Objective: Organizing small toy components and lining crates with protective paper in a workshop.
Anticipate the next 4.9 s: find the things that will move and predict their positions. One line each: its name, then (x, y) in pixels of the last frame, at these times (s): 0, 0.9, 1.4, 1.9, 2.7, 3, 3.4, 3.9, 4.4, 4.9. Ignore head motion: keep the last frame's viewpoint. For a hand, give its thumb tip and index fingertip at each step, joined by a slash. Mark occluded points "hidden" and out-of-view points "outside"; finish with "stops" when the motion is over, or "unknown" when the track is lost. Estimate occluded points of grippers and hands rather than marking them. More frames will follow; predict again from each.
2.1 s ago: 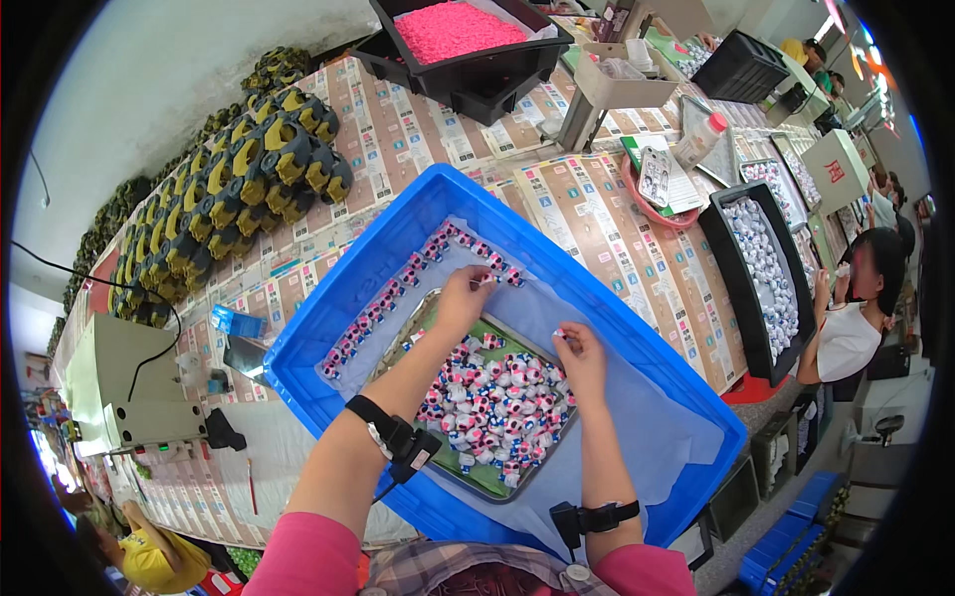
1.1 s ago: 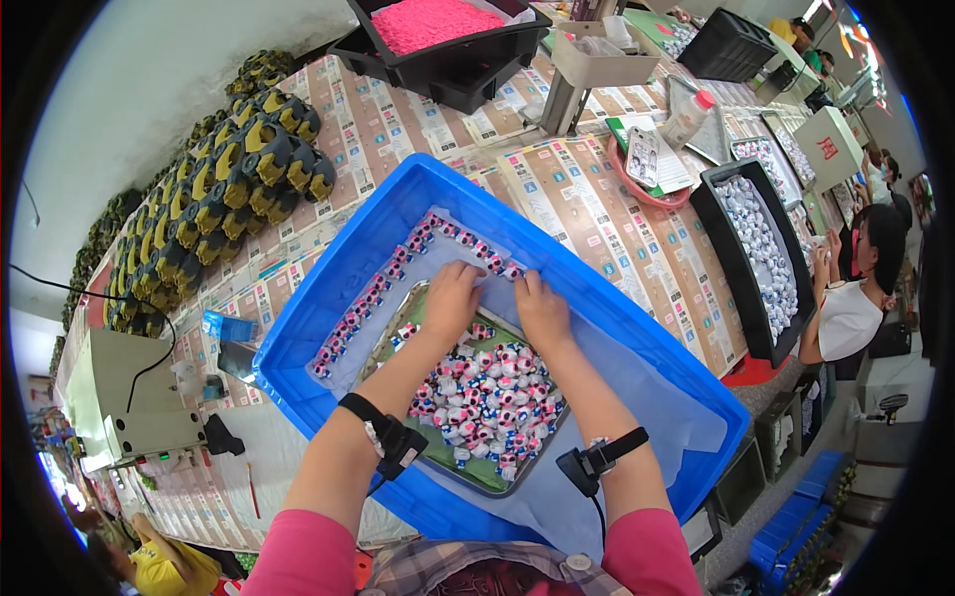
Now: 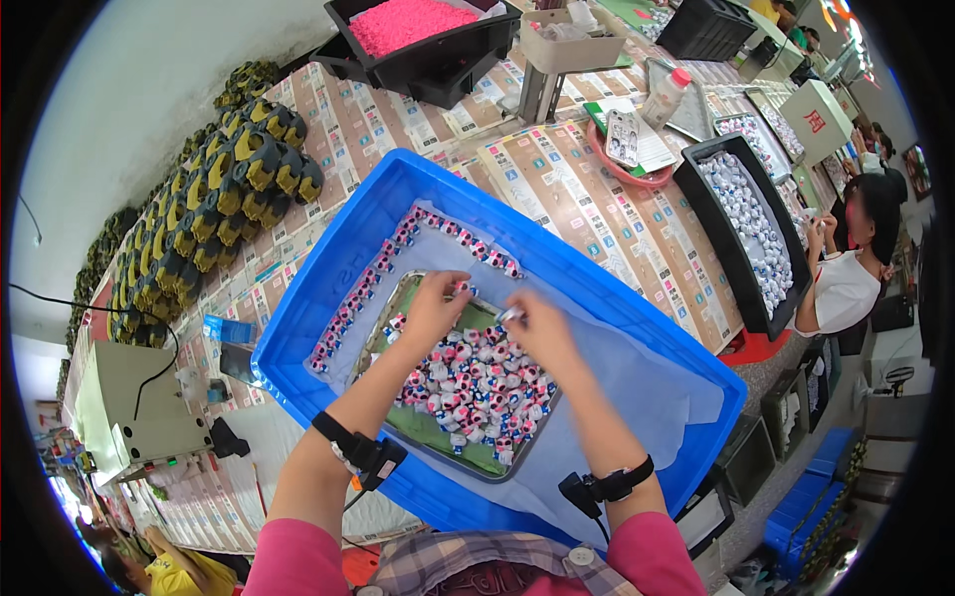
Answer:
white, pink and blue toy piece: (464, 288) (529, 280) (545, 288) stops
white, pink and blue toy piece: (510, 314) (539, 287) (548, 303) (565, 303) stops
white, pink and blue toy piece: hidden hidden hidden (564, 329) (572, 342) (579, 342) (582, 338) (578, 335) (576, 310) (584, 315)
left hand: (472, 295)/(468, 277) (527, 287)/(528, 273) (505, 315)/(508, 312) (508, 338)/(509, 332) (556, 317)/(556, 306) (556, 320)/(556, 304) (552, 325)/(564, 311) (557, 310)/(550, 300) (531, 302)/(528, 293) (483, 315)/(478, 309)
right hand: (512, 328)/(516, 313) (540, 307)/(541, 301) (555, 328)/(549, 318) (566, 344)/(565, 330) (584, 350)/(578, 335) (582, 352)/(582, 332) (583, 349)/(586, 333) (581, 344)/(583, 330) (581, 326)/(580, 322) (551, 335)/(551, 330)

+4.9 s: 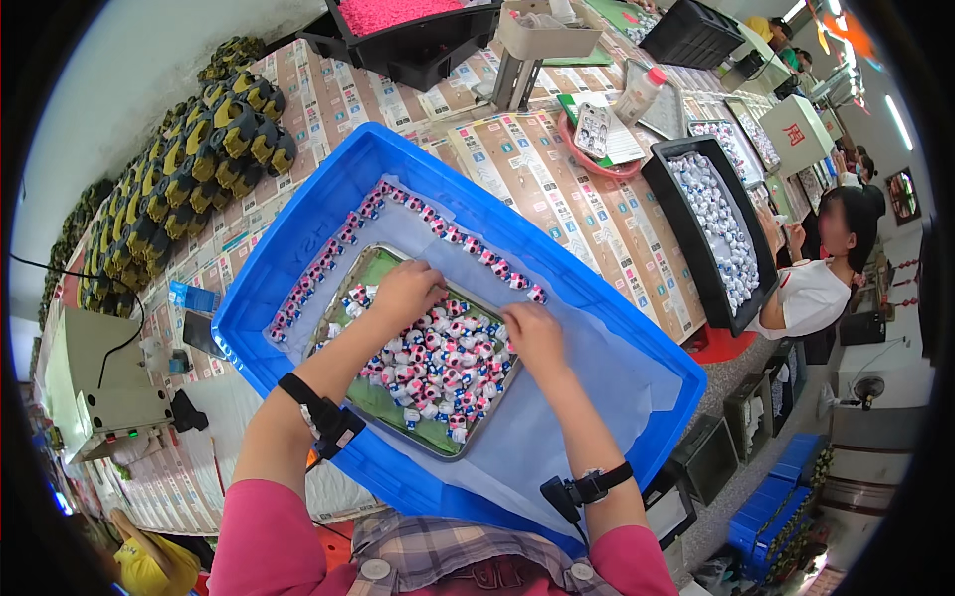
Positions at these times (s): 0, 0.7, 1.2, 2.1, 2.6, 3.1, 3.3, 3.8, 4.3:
white, pink and blue toy piece: hidden (438, 271) (547, 298) (566, 314) stops
white, pink and blue toy piece: hidden (466, 293) (562, 318) (554, 328) (549, 334) (555, 363) (568, 355) (587, 336) (585, 334)
white, pink and blue toy piece: hidden hidden hidden hidden (472, 307) (510, 302) (543, 324) (567, 319) (573, 319)
left hand: (441, 291)/(437, 284) (449, 282)/(442, 269) (552, 301)/(540, 294) (483, 322)/(466, 301) (476, 314)/(468, 304) (515, 313)/(515, 295) (548, 325)/(543, 310) (574, 321)/(556, 315) (574, 320)/(566, 321)
right hand: (509, 314)/(509, 308) (479, 300)/(479, 288) (564, 327)/(568, 312) (503, 336)/(503, 325) (551, 346)/(553, 331) (561, 368)/(562, 357) (570, 360)/(575, 348) (587, 344)/(593, 333) (585, 345)/(588, 335)

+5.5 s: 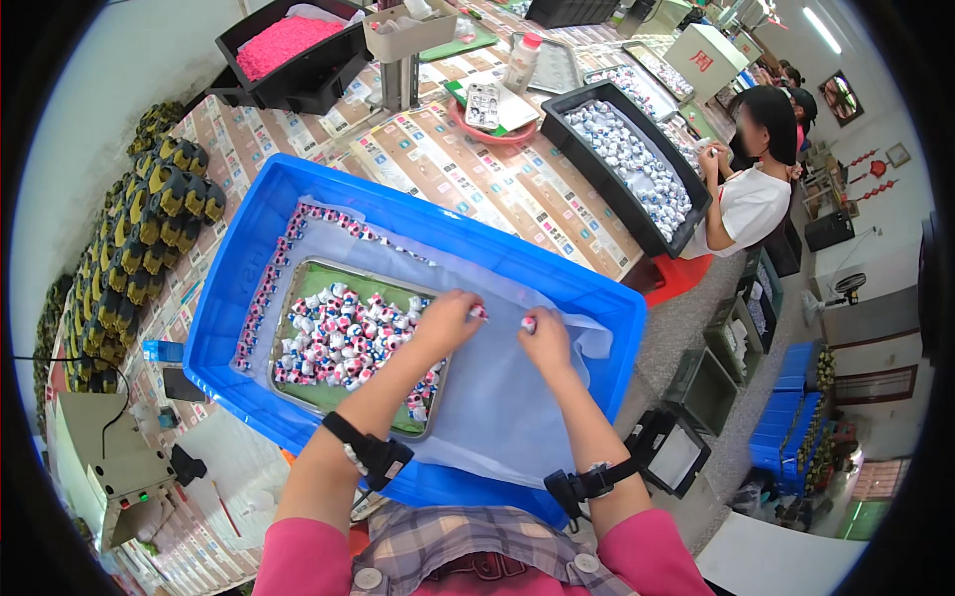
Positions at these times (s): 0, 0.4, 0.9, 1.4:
white, pink and blue toy piece: (477, 311) (537, 309) stops
white, pink and blue toy piece: (528, 323) (553, 312) stops
left hand: (480, 320)/(478, 305) (535, 316)/(539, 306) (531, 310)/(535, 298) (493, 309)/(496, 297)
right hand: (519, 333)/(525, 320) (548, 318)/(558, 305) (548, 316)/(564, 300) (546, 319)/(558, 311)

